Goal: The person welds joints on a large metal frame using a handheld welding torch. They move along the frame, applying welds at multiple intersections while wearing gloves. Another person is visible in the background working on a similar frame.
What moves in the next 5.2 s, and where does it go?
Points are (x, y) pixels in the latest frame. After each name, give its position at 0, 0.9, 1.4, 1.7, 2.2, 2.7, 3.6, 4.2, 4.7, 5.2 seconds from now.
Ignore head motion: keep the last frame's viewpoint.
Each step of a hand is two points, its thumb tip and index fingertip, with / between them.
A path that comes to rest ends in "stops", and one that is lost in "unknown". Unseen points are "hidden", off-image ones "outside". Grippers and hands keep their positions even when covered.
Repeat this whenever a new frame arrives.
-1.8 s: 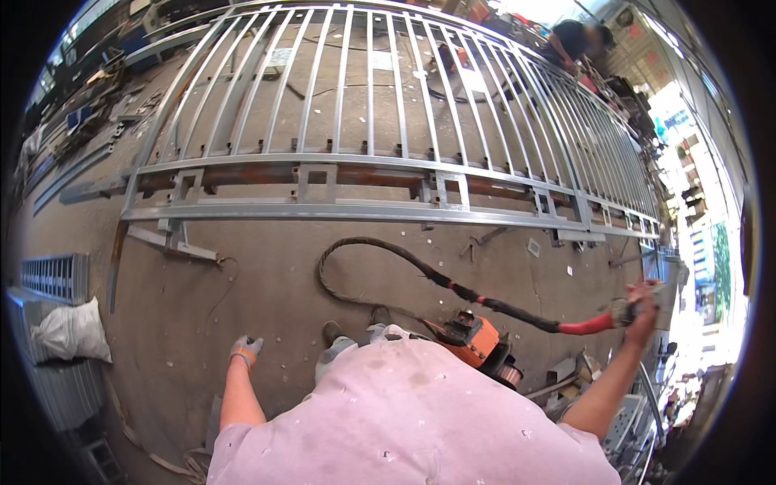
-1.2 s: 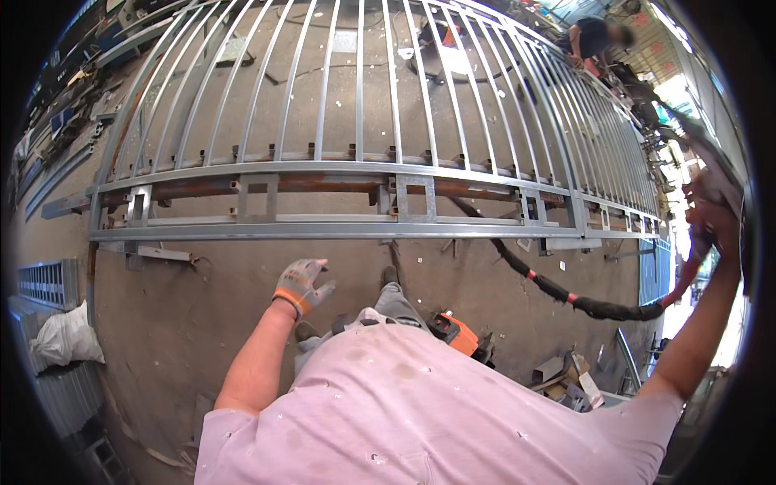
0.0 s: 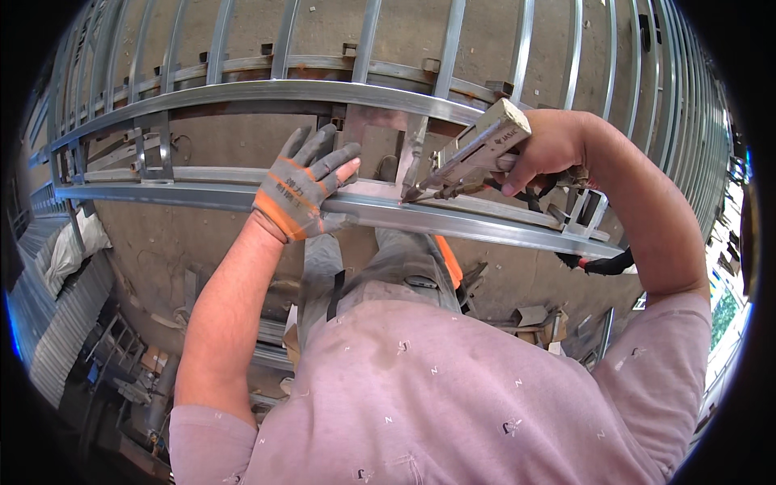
handheld welding torch with cable: (475, 150) (475, 153) (477, 155) (478, 155) (482, 157) (487, 158) (492, 169) (445, 153) (437, 162) (430, 161)
left hand: (342, 217)/(361, 162) (341, 222)/(362, 159) (344, 220)/(363, 156) (343, 218)/(361, 156) (346, 222)/(361, 156) (344, 221)/(361, 155) (338, 205)/(361, 146) (342, 205)/(350, 139) (332, 195)/(350, 139) (347, 204)/(347, 138)
right hand: (507, 195)/(488, 178) (503, 201)/(484, 179) (506, 207)/(480, 172) (507, 202)/(486, 179) (512, 203)/(492, 180) (516, 205)/(496, 182) (512, 222)/(504, 199) (472, 215)/(464, 192) (462, 214)/(455, 198) (461, 215)/(450, 199)

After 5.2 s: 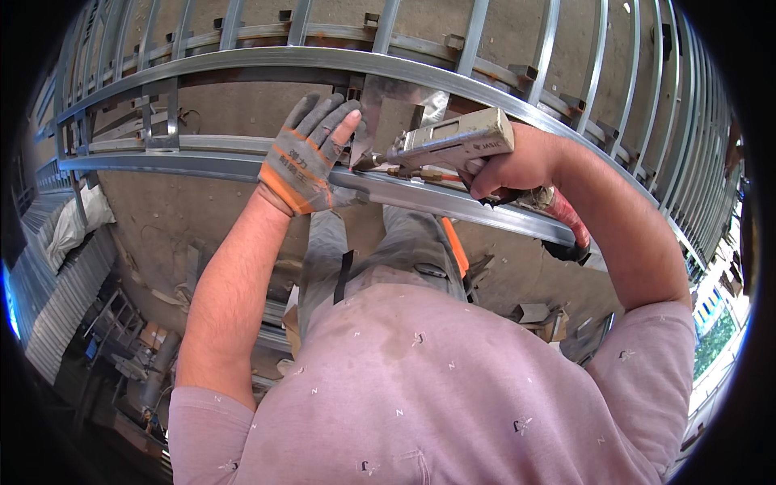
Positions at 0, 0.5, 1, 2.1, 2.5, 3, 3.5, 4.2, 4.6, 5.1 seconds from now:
handheld welding torch with cable: (449, 141) (450, 139) (453, 139) (463, 142) (471, 143) (500, 167) (442, 154) stops
left hand: (359, 180)/(365, 109) (364, 190)/(361, 109) (364, 190)/(362, 110) (330, 172)/(361, 110) (352, 177)/(363, 111) (356, 188)/(371, 125) (365, 165)/(381, 102) (379, 168)/(381, 92) (375, 160)/(383, 89) (370, 156)/(384, 89)
right hand: (478, 198)/(467, 182) (475, 195)/(462, 179) (476, 195)/(466, 179) (488, 199)/(475, 179) (494, 202)/(478, 183) (513, 216)/(512, 188) (458, 191)/(467, 168) (452, 183)/(461, 161) stops

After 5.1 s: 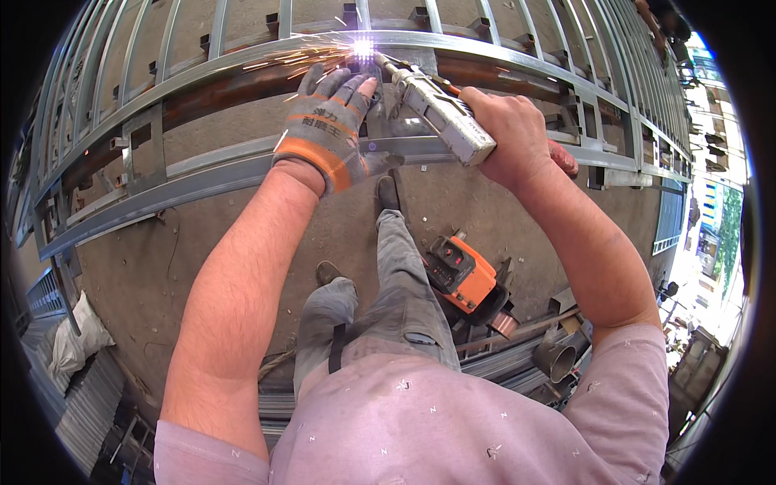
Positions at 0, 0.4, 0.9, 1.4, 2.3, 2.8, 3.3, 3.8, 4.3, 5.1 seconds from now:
handheld welding torch with cable: (439, 110) (443, 110) (448, 110) (449, 113) (491, 120) (481, 110) (484, 112) (484, 111) (488, 112) (495, 114)
right hand: (467, 133)/(466, 109) (467, 129)/(472, 112) (469, 131)/(473, 110) (471, 140)/(470, 112) (515, 149)/(509, 117) (508, 137)/(504, 111) (512, 135)/(508, 111) (513, 135)/(512, 115) stops

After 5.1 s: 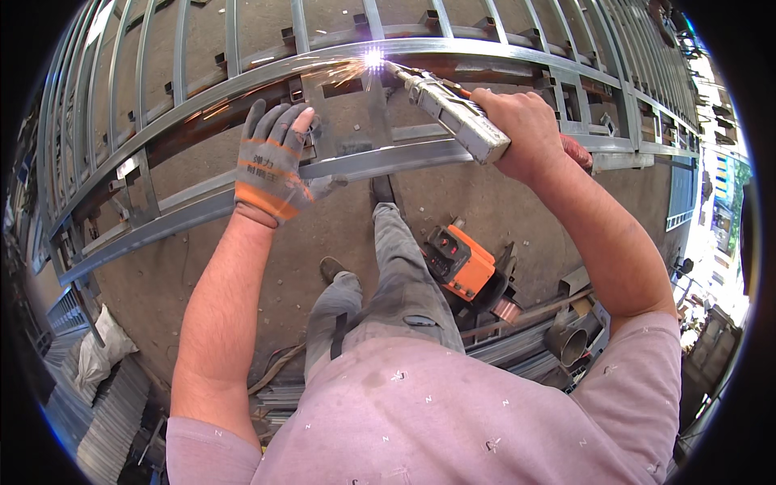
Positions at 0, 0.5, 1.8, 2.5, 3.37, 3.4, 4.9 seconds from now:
handheld welding torch with cable: (453, 113) (530, 176) (688, 142) (616, 112) (640, 203) (639, 206) (648, 215)
left hand: (342, 173)/(317, 107) (324, 181)/(307, 118) (520, 178)/(533, 125) (544, 165)/(559, 118) (485, 176)/(495, 135) (475, 178)/(484, 137) (503, 136)/(478, 96)
right hand: (481, 134)/(477, 109) (541, 203)/(539, 181) (696, 175)/(692, 148) (641, 134)/(622, 120) (635, 223)/(635, 211) (632, 227)/(632, 214) (634, 231)/(638, 223)

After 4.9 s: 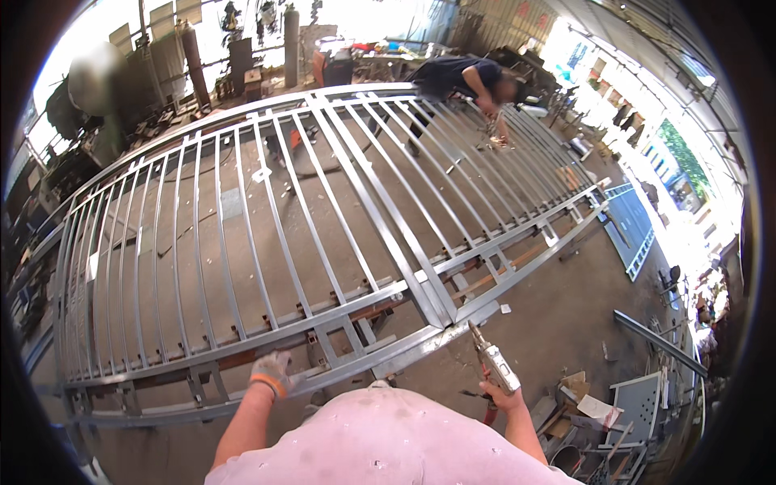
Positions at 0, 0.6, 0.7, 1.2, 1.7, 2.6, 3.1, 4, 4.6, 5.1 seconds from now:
handheld welding torch with cable: (495, 363) (502, 364) (503, 364) (508, 365) (497, 362) (500, 418) (510, 424) (479, 358) (490, 363) (487, 370)
left hand: (303, 380)/(287, 358) (555, 369)/(566, 345) (553, 371)/(559, 355) (341, 390)/(328, 370) (317, 427)/(300, 422) (425, 294)/(417, 281) (435, 286)/(423, 281) (299, 398)/(285, 400) (289, 387)/(276, 383) (300, 388)/(288, 380)
right hand: (479, 387)/(485, 377) (496, 371)/(497, 364) (505, 366)/(503, 361) (493, 383)/(497, 375) (484, 382)/(487, 374) (480, 429)/(487, 422) (489, 434)/(497, 428) (469, 377)/(472, 367) (477, 382)/(480, 372) (469, 394)/(475, 380)

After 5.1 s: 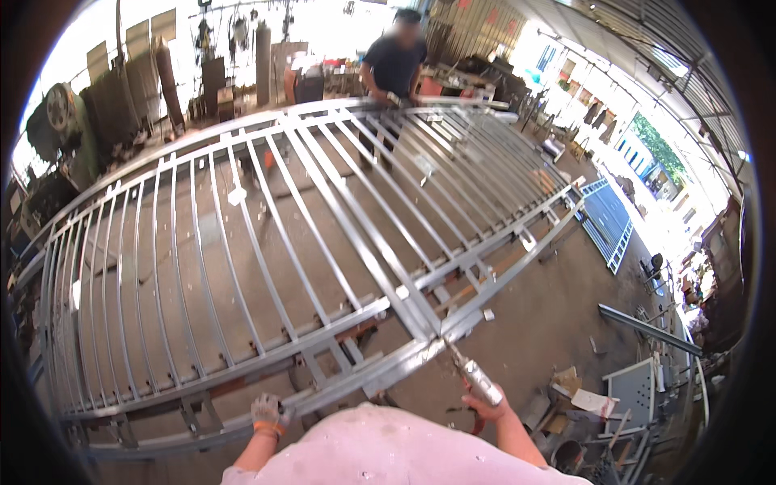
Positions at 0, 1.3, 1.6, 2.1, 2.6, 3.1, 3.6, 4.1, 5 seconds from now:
handheld welding torch with cable: (477, 377) (379, 338) (375, 340) (375, 341) (373, 341) (369, 354) (369, 354) (374, 347) (372, 320)
left hand: (292, 410)/(279, 403) (317, 376)/(342, 358) (319, 370)/(342, 360) (321, 372)/(340, 363) (317, 372)/(332, 355) (310, 476)/(303, 476) outside outside outside
right hand: (462, 402)/(466, 388) (406, 344)/(395, 344) (402, 345)/(390, 345) (404, 346)/(390, 347) (399, 345)/(385, 349) (399, 358)/(396, 356) (398, 359)/(392, 356) (403, 351)/(389, 355) (400, 327)/(387, 328)

